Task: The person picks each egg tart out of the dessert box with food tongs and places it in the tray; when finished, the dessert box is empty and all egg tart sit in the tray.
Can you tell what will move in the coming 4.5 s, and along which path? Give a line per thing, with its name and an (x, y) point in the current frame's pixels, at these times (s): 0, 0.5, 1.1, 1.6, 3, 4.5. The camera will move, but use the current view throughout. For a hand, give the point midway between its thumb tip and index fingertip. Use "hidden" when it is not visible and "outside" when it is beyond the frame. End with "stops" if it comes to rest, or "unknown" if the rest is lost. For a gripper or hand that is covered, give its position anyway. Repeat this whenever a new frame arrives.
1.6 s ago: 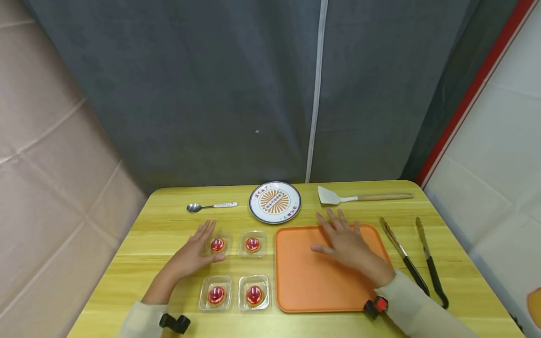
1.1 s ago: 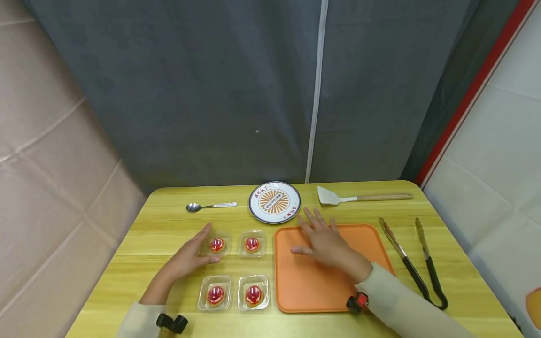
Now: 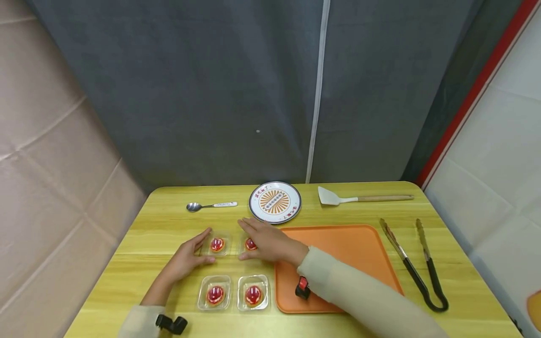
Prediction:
right hand: (237, 241) (222, 244) (223, 246) (223, 247) (221, 246) (220, 240)

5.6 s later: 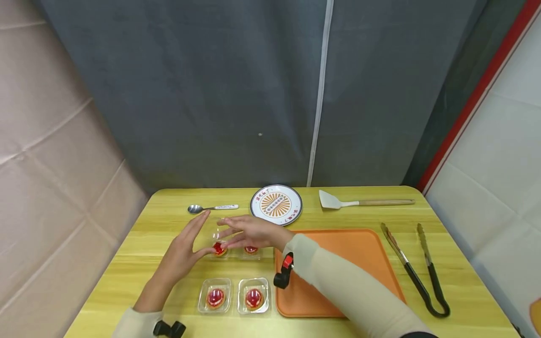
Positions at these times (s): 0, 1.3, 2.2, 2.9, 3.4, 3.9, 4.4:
clear plastic dessert box lid: (215, 238) (196, 240) (194, 244) stops
left hand: (210, 234) (190, 239) (188, 244) (185, 245) (180, 247) (186, 268) (209, 299)
right hand: (219, 224) (198, 239) (199, 244) (199, 245) (198, 244) (203, 258) (209, 284)

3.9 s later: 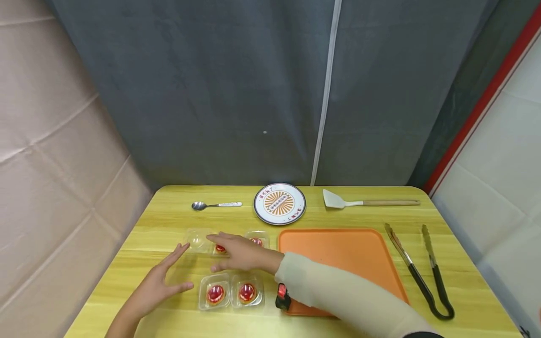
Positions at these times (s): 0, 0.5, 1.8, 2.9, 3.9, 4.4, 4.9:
left hand: (190, 264) (211, 295) (211, 287) stops
right hand: (206, 254) (212, 280) (218, 288) stops

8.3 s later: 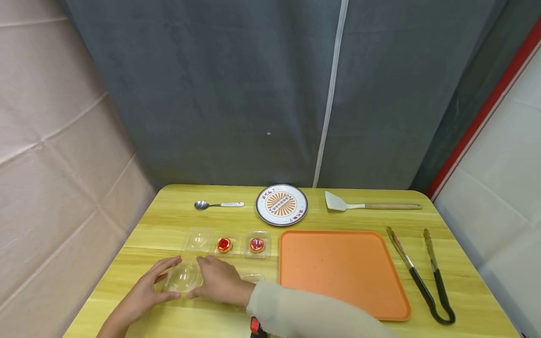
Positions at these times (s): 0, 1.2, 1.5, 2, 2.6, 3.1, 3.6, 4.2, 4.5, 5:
left hand: (179, 279) (180, 280) (178, 275) (209, 246) (244, 240) (250, 246) stops
right hand: (188, 280) (190, 278) (192, 276) (215, 265) (254, 248) (262, 246) stops

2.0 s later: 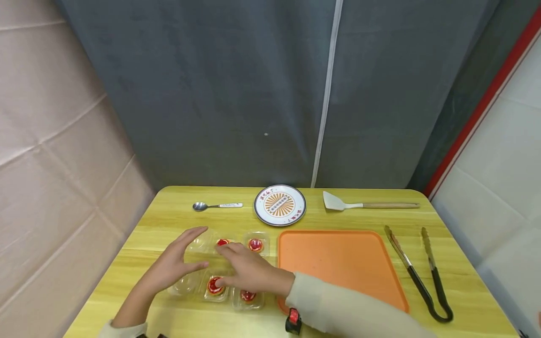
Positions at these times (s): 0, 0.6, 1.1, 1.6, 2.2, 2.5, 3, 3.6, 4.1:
clear plastic dessert box lid: (256, 244) (256, 244) (256, 244) (255, 244) (254, 245) (254, 245) (254, 246) (253, 237) (250, 223)
left hand: (207, 247) (243, 241) (249, 247) (249, 247) (249, 247) (249, 247) (249, 248) (247, 243) (244, 228)
right hand: (213, 266) (252, 249) (261, 246) (261, 248) (260, 247) (260, 246) (260, 246) (256, 237) (258, 220)

